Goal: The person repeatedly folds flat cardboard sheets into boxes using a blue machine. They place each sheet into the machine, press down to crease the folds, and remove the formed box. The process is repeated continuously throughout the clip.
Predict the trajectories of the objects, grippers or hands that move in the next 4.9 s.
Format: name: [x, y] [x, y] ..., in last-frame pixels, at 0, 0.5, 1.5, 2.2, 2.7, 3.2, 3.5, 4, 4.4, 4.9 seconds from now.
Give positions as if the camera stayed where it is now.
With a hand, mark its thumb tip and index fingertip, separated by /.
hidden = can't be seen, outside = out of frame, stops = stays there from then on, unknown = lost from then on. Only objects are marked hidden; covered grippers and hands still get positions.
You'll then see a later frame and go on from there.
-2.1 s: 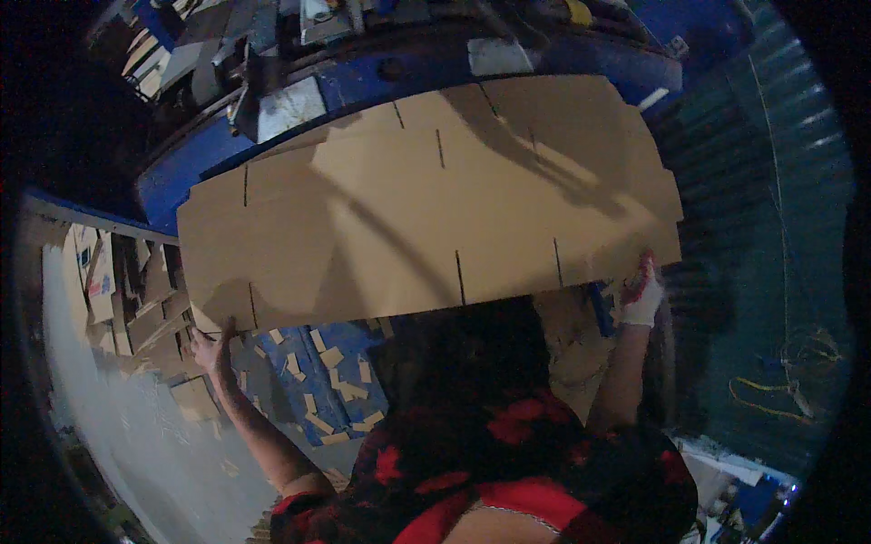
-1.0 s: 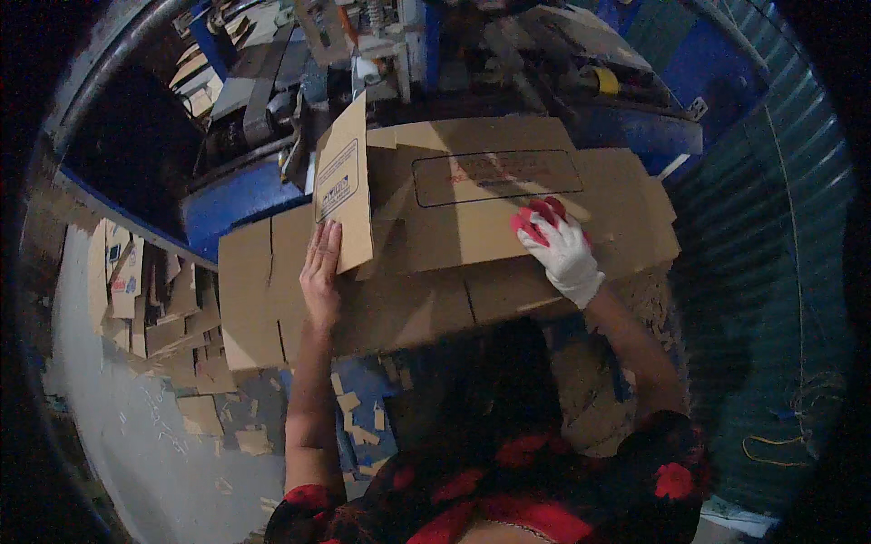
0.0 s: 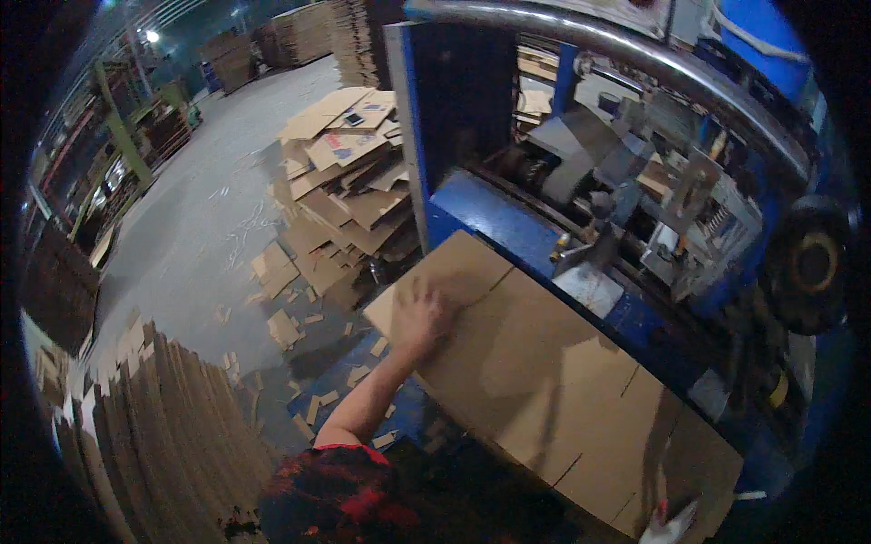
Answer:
printed brown cardboard box blank: [558, 388] [544, 399] [546, 409] [617, 408] [658, 318] [640, 184] hidden hidden hidden hidden
printed brown cardboard box blank: hidden hidden [553, 406] [553, 406] [553, 406] [553, 406] [551, 423] [580, 440] [545, 412] [563, 415]
left hand: [459, 313]/[444, 284] [396, 334]/[361, 308] [430, 384]/[464, 377] [488, 364]/[520, 352] [571, 296]/[593, 279] [489, 314]/[493, 296] [384, 333]/[365, 307] [381, 322]/[355, 287] [431, 389]/[460, 378] [453, 383]/[480, 375]
right hand: [683, 487]/[711, 474] [661, 526]/[679, 522] [562, 502]/[569, 478] [626, 497]/[632, 474] [684, 397]/[685, 371] [690, 472]/[713, 451] outside outside [571, 510]/[575, 486] [583, 508]/[588, 487]

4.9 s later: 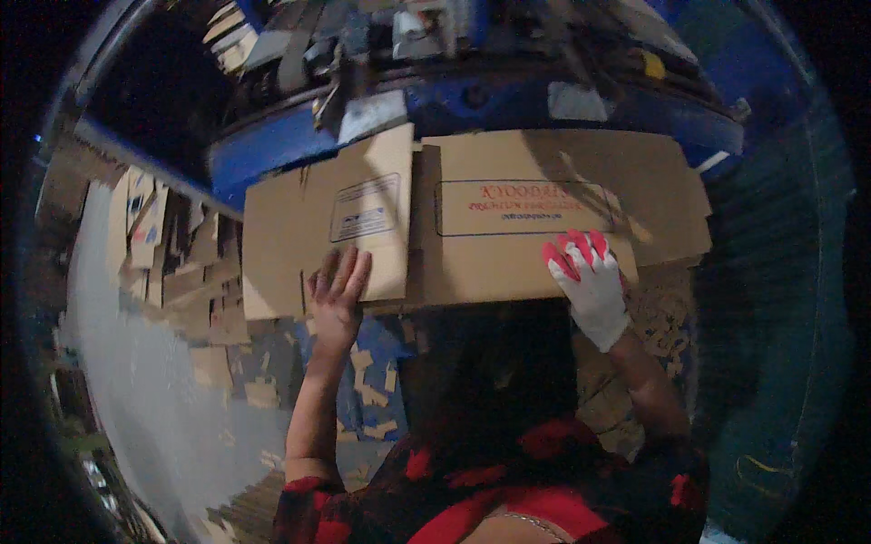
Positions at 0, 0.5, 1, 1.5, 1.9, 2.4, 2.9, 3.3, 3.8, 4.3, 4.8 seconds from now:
printed brown cardboard box blank: [465, 220] [471, 104] [385, 11] hidden hidden hidden hidden hidden hidden hidden hidden
printed brown cardboard box blank: [660, 204] [660, 204] [660, 204] [411, 240] [418, 258] [491, 214] [479, 232] [482, 237] [489, 242] [480, 233] [475, 186]
left hand: [354, 283]/[364, 255] [384, 161]/[385, 129] [424, 108]/[425, 78] [309, 286]/[261, 291] [296, 276]/[258, 288] [258, 287]/[254, 270] [370, 306]/[370, 268] [393, 312]/[402, 278] [375, 311]/[393, 274] [388, 311]/[400, 277] [359, 246]/[373, 207]
right hand: [568, 280]/[552, 259] [576, 150]/[550, 121] [581, 93]/[579, 67] [639, 257]/[654, 255] [645, 240]/[658, 218] [683, 243]/[698, 230] [586, 318]/[584, 271] [579, 298]/[561, 275] [606, 211]/[613, 185] [612, 219]/[622, 194] [596, 260]/[581, 236]

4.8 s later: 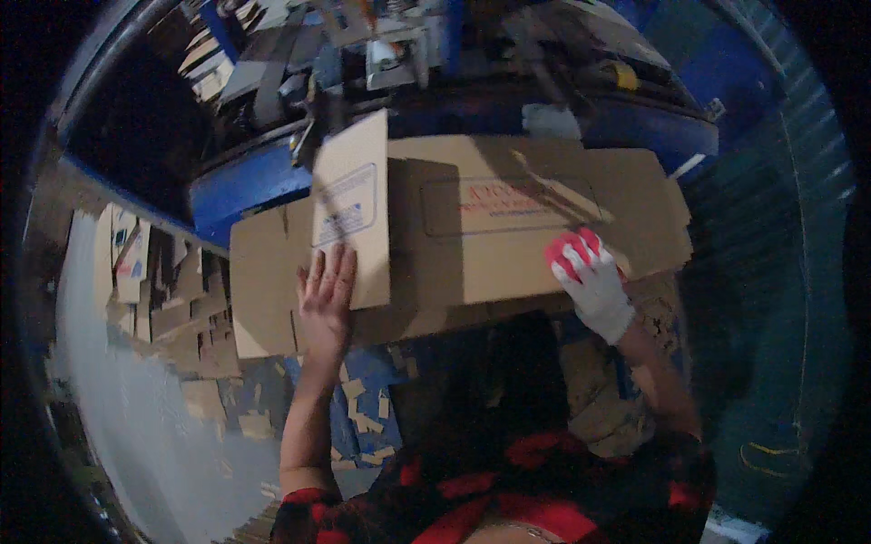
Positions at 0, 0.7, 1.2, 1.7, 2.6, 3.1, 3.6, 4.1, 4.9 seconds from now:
printed brown cardboard box blank: [449, 220] [432, 80] hidden hidden hidden hidden hidden hidden hidden
printed brown cardboard box blank: [442, 318] [442, 318] [417, 270] [473, 264] [447, 268] [460, 154] [410, 58] hidden hidden
printed brown cardboard box blank: hidden hidden hidden hidden [459, 271] [459, 271] [459, 271] [470, 265] [422, 257]
left hand: [339, 287]/[350, 250] [356, 112]/[351, 89] [272, 325]/[245, 325] [261, 336]/[239, 340] [349, 338]/[360, 310] [355, 215]/[358, 187] [367, 147]/[368, 117] [271, 344]/[242, 337] [281, 328]/[236, 328]
right hand: [571, 284]/[555, 263] [537, 101]/[516, 83] [634, 267]/[659, 236] [682, 288]/[693, 278] [560, 326]/[543, 305] [559, 201]/[538, 179] [554, 103]/[543, 81] [638, 288]/[681, 276] [515, 322]/[499, 303]

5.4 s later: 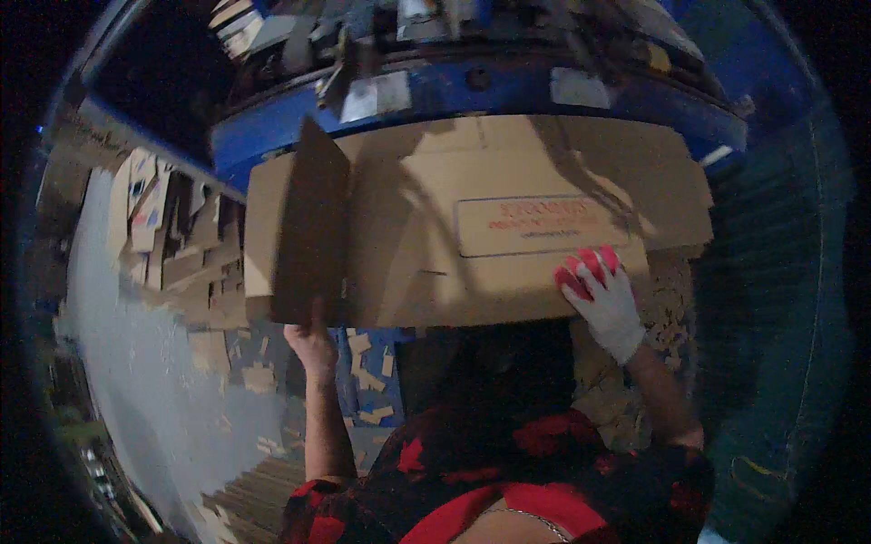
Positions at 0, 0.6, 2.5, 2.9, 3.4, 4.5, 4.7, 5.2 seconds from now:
printed brown cardboard box blank: [470, 231] [478, 91] hidden hidden hidden hidden hidden hidden
printed brown cardboard box blank: [670, 190] [670, 190] [463, 216] [462, 216] [485, 132] hidden hidden hidden
printed brown cardboard box blank: hidden hidden [652, 192] [652, 192] [652, 192] [501, 205] [494, 214] [467, 205]
left hand: [323, 301]/[311, 280] [382, 125]/[390, 94] [370, 286]/[388, 255] [358, 286]/[379, 260] [376, 202]/[387, 178] [263, 279]/[240, 276] [267, 279]/[238, 279] [285, 275]/[253, 268]
right hand: [586, 305]/[567, 285] [560, 122]/[533, 101] [549, 296]/[532, 267] [547, 287]/[532, 266] [576, 197]/[562, 173] [629, 265]/[670, 247] [665, 271]/[682, 279] [566, 276]/[587, 233]

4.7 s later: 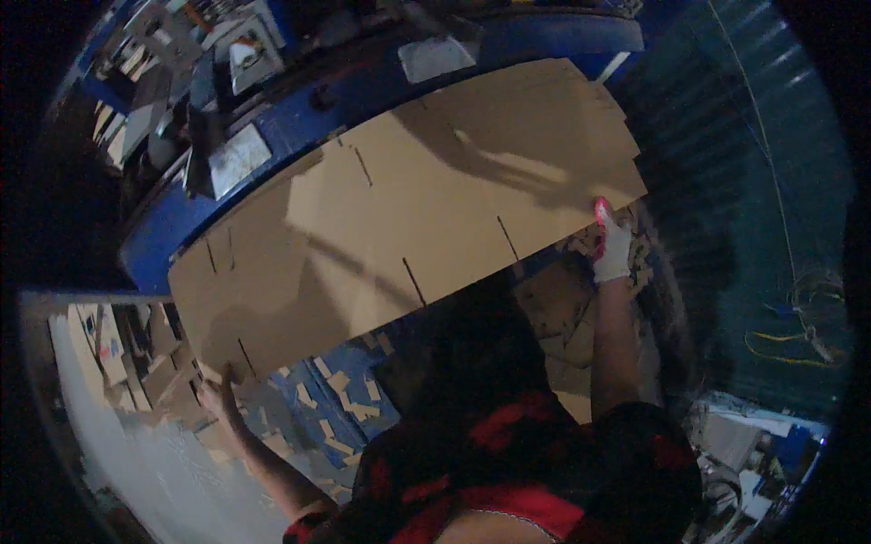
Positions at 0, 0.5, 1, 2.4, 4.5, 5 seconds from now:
printed brown cardboard box blank: [397, 220] [363, 227] [334, 255] [307, 53] hidden hidden
brown cardboard box blank: hidden [554, 147] [554, 147] [554, 147] [554, 147] [351, 214]
left hand: [229, 366]/[205, 376] [240, 357]/[212, 362] [233, 369]/[225, 380] [247, 125]/[237, 107] unknown
right hand: [596, 206]/[620, 204] [484, 262]/[488, 213] [457, 277]/[424, 260] [409, 36]/[383, 30] [376, 261]/[365, 219] [365, 264]/[359, 218]

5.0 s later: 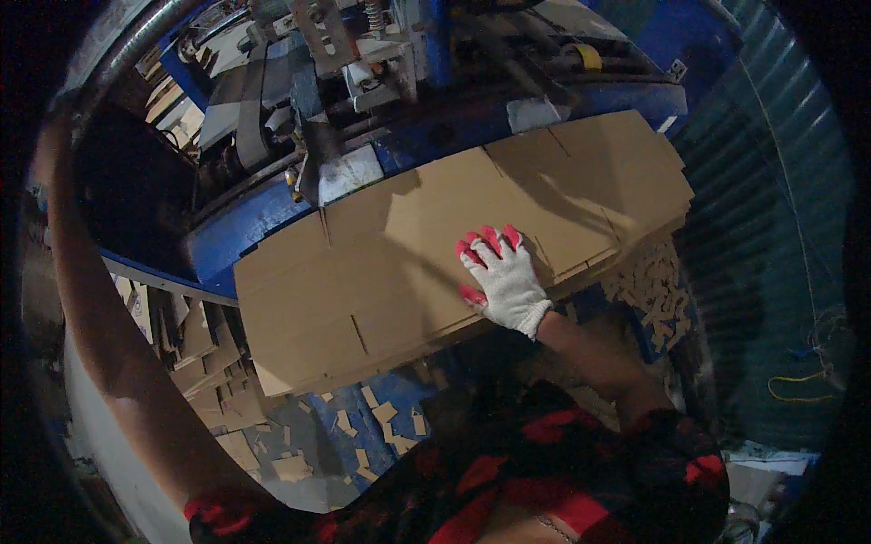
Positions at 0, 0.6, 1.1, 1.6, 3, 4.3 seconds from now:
brown cardboard box blank: [456, 245] [479, 245] [479, 233] [412, 250] stops
right hand: [467, 290]/[467, 249] [463, 290]/[466, 246] [564, 161]/[571, 149] [566, 108]/[571, 97] [626, 293]/[631, 272] [308, 355]/[315, 327]

